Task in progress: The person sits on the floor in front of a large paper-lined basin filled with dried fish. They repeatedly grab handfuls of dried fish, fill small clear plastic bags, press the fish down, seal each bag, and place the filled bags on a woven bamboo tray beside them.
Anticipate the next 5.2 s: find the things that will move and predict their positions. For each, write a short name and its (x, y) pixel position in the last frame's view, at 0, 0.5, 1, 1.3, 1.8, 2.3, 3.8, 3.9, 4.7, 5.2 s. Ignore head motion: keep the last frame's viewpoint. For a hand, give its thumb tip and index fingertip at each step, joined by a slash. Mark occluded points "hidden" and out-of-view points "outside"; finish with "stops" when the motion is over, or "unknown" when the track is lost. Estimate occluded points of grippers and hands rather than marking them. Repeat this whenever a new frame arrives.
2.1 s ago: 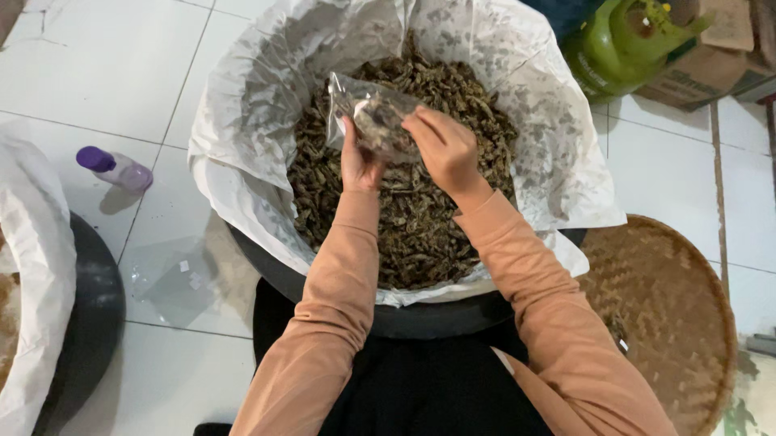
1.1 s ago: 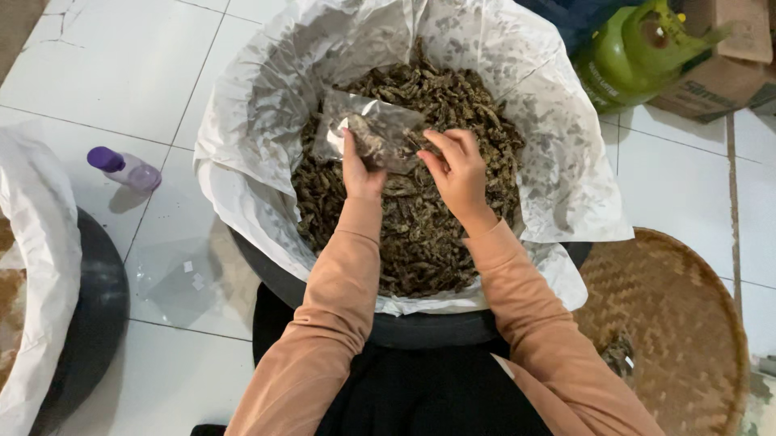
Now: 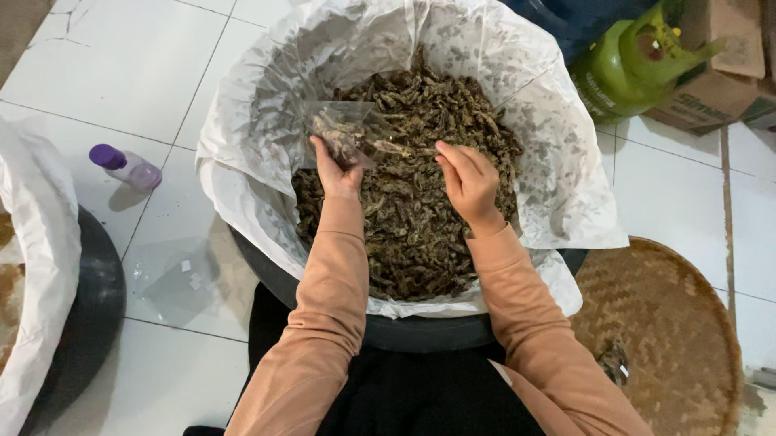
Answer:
clear plastic bag of dried fish: (352, 133) (371, 135) (376, 127) (357, 130) (360, 129) (456, 149) (615, 372) stops
small clear plastic bag: hidden hidden hidden hidden hidden hidden hidden hidden (189, 283) (142, 214)
left hand: (309, 132)/(327, 119) (353, 134)/(376, 127) (370, 129)/(385, 125) (341, 129)/(355, 118) (341, 125)/(357, 116) (457, 166)/(468, 165) (236, 306)/(222, 298) (237, 304)/(215, 296) (240, 279)/(222, 280) (178, 253)/(181, 246)
right hand: (438, 154)/(438, 142) (410, 159)/(414, 148) (423, 151)/(423, 134) (421, 170)/(409, 138) (451, 145)/(449, 137) (492, 218)/(494, 200) (601, 375)/(616, 375) (620, 362)/(633, 360) (607, 328)/(616, 323) (582, 267)/(590, 258)

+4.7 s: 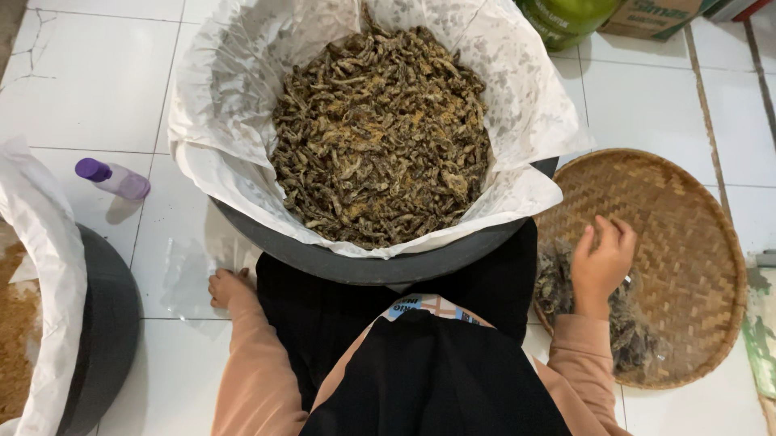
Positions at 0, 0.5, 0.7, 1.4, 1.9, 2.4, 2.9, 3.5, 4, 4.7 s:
small clear plastic bag: (196, 276) (131, 206) (252, 109) (346, 83) (396, 80) (251, 132) (307, 118) (311, 110) stops
left hand: (244, 264)/(227, 269) (174, 237)/(176, 231) (277, 137)/(268, 146) (382, 110)/(384, 87) (393, 99)/(346, 76) (197, 119)/(174, 116) (237, 112)/(270, 109) (252, 114)/(284, 110) (251, 117)/(284, 107) (253, 120)/(281, 115)
right hand: (590, 228)/(597, 221) (545, 165)/(550, 154) (449, 129)/(447, 119) (392, 108)/(382, 83) (387, 104)/(394, 59) (326, 162)/(308, 140) (306, 219)/(287, 186) (323, 240)/(306, 223) (345, 218)/(322, 210) (431, 101)/(426, 76)

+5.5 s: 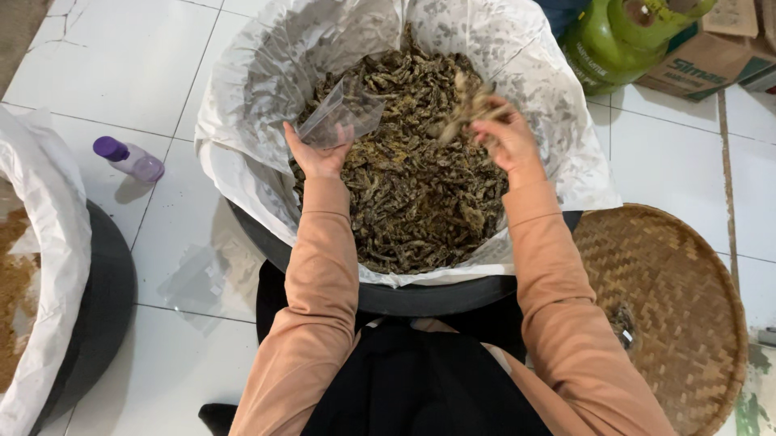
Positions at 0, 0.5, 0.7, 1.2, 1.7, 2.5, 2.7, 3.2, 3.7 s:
small clear plastic bag: (341, 115) (345, 115) (366, 116) (362, 128) (378, 117) (345, 107) (347, 109) (357, 109) (374, 116)
handful of dried fish: (470, 109) (486, 97) (479, 78) (403, 95) (401, 85) (342, 127) (344, 129) (351, 127) (366, 134)
left hand: (284, 122)/(312, 117) (287, 121)/(318, 115) (307, 120)/(338, 113) (312, 131)/(348, 118) (333, 126)/(366, 112) (291, 124)/(322, 100) (293, 124)/(322, 105) (302, 122)/(336, 104) (316, 129)/(345, 114)
right hand: (474, 122)/(480, 101) (483, 108)/(491, 80) (467, 94)/(478, 72) (402, 133)/(398, 101) (397, 121)/(395, 112) (416, 230)/(371, 188) (414, 220)/(371, 194) (411, 155)/(408, 152) (426, 68)/(426, 63)

